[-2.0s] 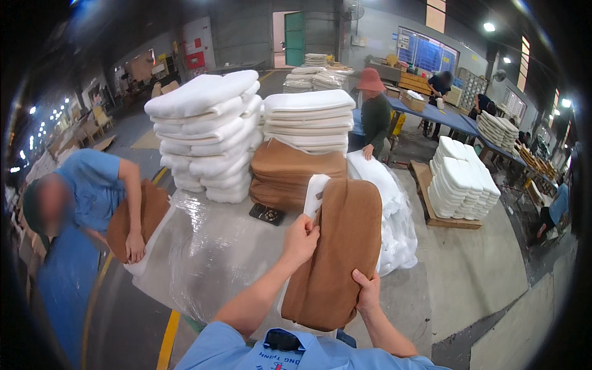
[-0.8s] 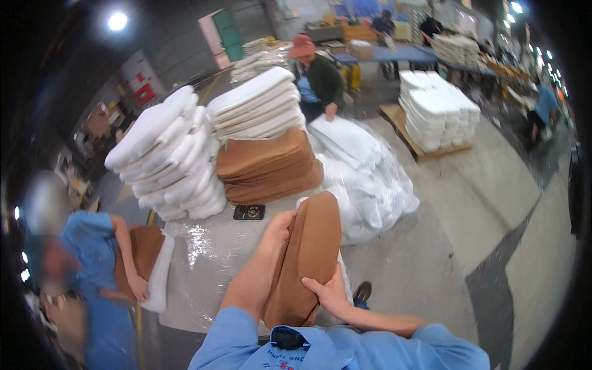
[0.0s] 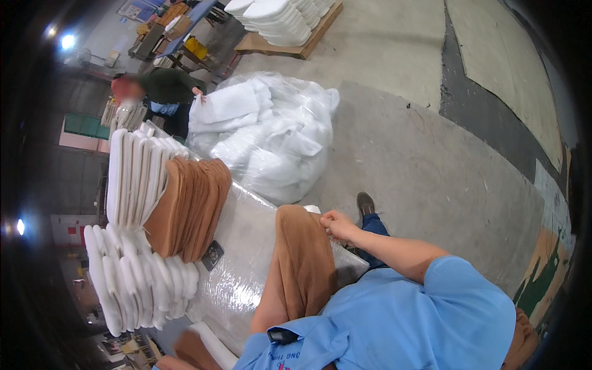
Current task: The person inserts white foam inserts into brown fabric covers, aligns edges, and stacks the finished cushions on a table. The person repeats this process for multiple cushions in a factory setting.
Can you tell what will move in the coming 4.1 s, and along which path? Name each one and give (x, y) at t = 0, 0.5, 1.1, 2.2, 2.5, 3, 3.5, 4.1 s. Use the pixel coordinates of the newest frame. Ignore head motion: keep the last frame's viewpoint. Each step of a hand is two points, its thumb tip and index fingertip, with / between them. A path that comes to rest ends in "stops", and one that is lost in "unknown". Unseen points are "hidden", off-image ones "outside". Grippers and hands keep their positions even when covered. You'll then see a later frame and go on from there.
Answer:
brown fabric cushion cover with white foam insert: (303, 262) (313, 264) (323, 264) (348, 245) (343, 245) (354, 238) (358, 243) (348, 240)
left hand: (297, 216)/(302, 215) (296, 221)/(294, 220) (310, 241)/(318, 240) (311, 217)/(317, 222) (308, 211)/(313, 217) (324, 200)/(327, 208) (331, 197)/(334, 207) (330, 199)/(332, 211)
right hand: (319, 217)/(322, 221) (322, 227)/(325, 228) (323, 206)/(320, 217) (338, 211)/(329, 230) (340, 197)/(323, 213) (335, 197)/(326, 207) (342, 217)/(338, 226) (331, 193)/(333, 194)

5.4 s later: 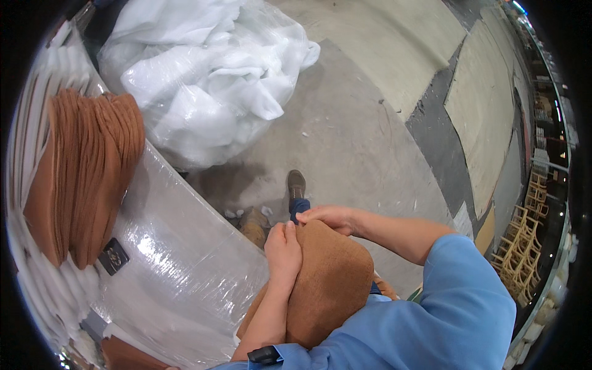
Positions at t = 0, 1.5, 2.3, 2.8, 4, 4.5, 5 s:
brown fabric cushion cover with white foam insert: (327, 280) (274, 280) (297, 291) (294, 304) (180, 325) (241, 331) (232, 337)
left hand: (289, 224)/(289, 236) (277, 215)/(279, 226) (269, 256)/(256, 257) (256, 266)/(247, 265) (141, 316)/(138, 286) (143, 332)/(146, 314) (120, 368)/(119, 354)
right hand: (293, 216)/(302, 225) (325, 221)/(303, 228) (367, 203)/(338, 228) (353, 286)/(332, 262) outside/(208, 349) (274, 320)/(274, 310) (302, 334)/(295, 330)

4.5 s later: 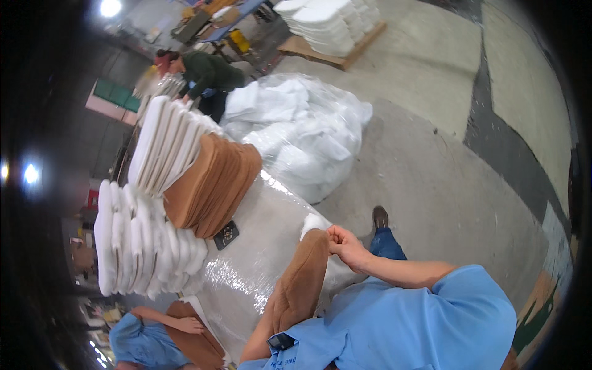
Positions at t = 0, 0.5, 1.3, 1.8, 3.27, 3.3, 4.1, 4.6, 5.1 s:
brown fabric cushion cover with white foam insert: (302, 277) (292, 279) (302, 276) (303, 274) (321, 262) (321, 262) (343, 258) (376, 265) (379, 264)
left hand: (227, 273)/(236, 268) (186, 295)/(194, 292) (188, 288)/(194, 287) (212, 280)/(218, 281) (351, 233)/(346, 230) (351, 232)/(347, 230) (370, 220)/(364, 224) (380, 217)/(378, 223) (368, 220)/(368, 227)
right hand: (319, 243)/(321, 239) (332, 245)/(330, 246) (342, 235)/(340, 233) (337, 236)/(339, 235) (352, 235)/(347, 240) (351, 235)/(345, 241) (371, 221)/(365, 223) (387, 211)/(386, 220) (372, 212)/(373, 223)

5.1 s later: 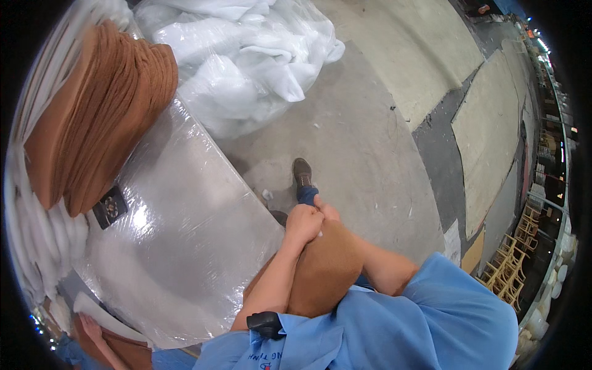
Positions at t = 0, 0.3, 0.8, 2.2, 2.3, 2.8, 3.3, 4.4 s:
brown fabric cushion cover with white foam insert: (322, 268) (329, 256) (337, 266) (298, 277) (295, 281) (293, 278) (286, 284) (280, 286)
left hand: (321, 217)/(316, 222) (331, 199)/(326, 206) (323, 204)/(320, 213) (276, 269)/(273, 261) (269, 268)/(265, 265) (256, 264)/(249, 268) (259, 281)/(249, 272) (234, 294)/(231, 295)
right hand: (315, 191)/(314, 206) (330, 181)/(320, 192) (311, 194)/(316, 207) (304, 201)/(289, 220) (303, 207)/(286, 223) (296, 211)/(297, 217) (289, 248)/(286, 227) (261, 221)/(269, 230)

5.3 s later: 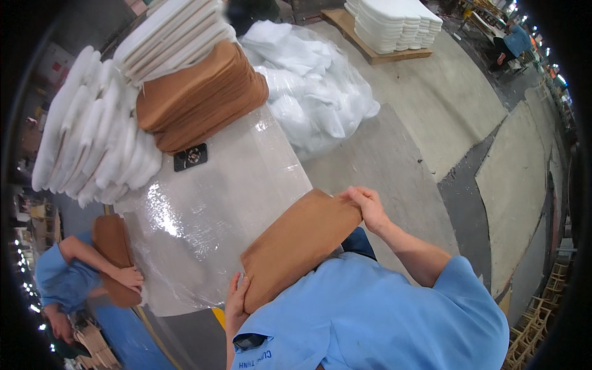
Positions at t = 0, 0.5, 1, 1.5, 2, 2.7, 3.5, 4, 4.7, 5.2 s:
brown fabric cushion cover with white foam insert: (298, 245) (280, 155) (279, 244) (301, 244) (304, 240) (298, 243) (286, 237) (297, 240) (299, 243) (282, 232)
left hand: (245, 276)/(241, 270) (269, 229)/(228, 220) (224, 221)/(248, 222) (272, 226)/(271, 225) (263, 216)/(263, 222) (259, 236)/(255, 244) (265, 291)/(244, 286) (256, 274)/(246, 289) (239, 271)/(248, 279) (230, 281)/(237, 274)
right hand: (348, 189)/(341, 194) (308, 166)/(311, 146) (337, 227)/(302, 225) (297, 238)/(269, 220) (273, 201)/(277, 198) (285, 198)/(289, 193) (327, 209)/(331, 167) (310, 203)/(333, 185) (295, 194)/(313, 197) (319, 155)/(309, 173)

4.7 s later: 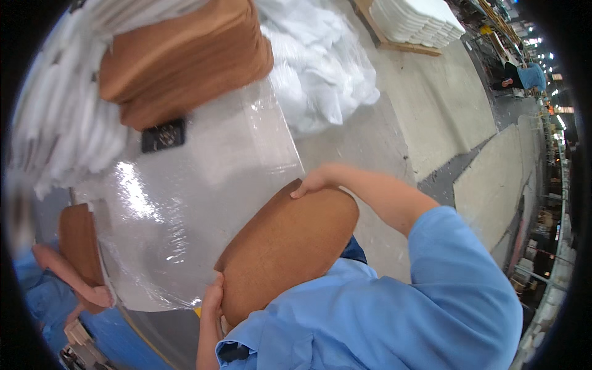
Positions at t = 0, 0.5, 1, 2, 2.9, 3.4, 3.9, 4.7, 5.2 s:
brown fabric cushion cover with white foam insert: (285, 245) (279, 252) (262, 239) (299, 256) (270, 220) (260, 224) (253, 221) (276, 196) (269, 208)
left hand: (216, 270)/(225, 275) (216, 298)/(221, 285) (186, 282)/(200, 266) (235, 281)/(248, 283) (149, 212)/(174, 201) (137, 153)/(180, 136) (207, 162)/(201, 145) (207, 137)/(210, 136) (164, 70)/(206, 69)
right hand: (288, 195)/(305, 196) (339, 172)/(317, 185) (333, 139)/(307, 161) (324, 198)/(332, 205) (394, 163)/(354, 154) (311, 231)/(299, 238) (264, 200)/(261, 196) (216, 136)/(204, 126) (206, 145)/(204, 146)

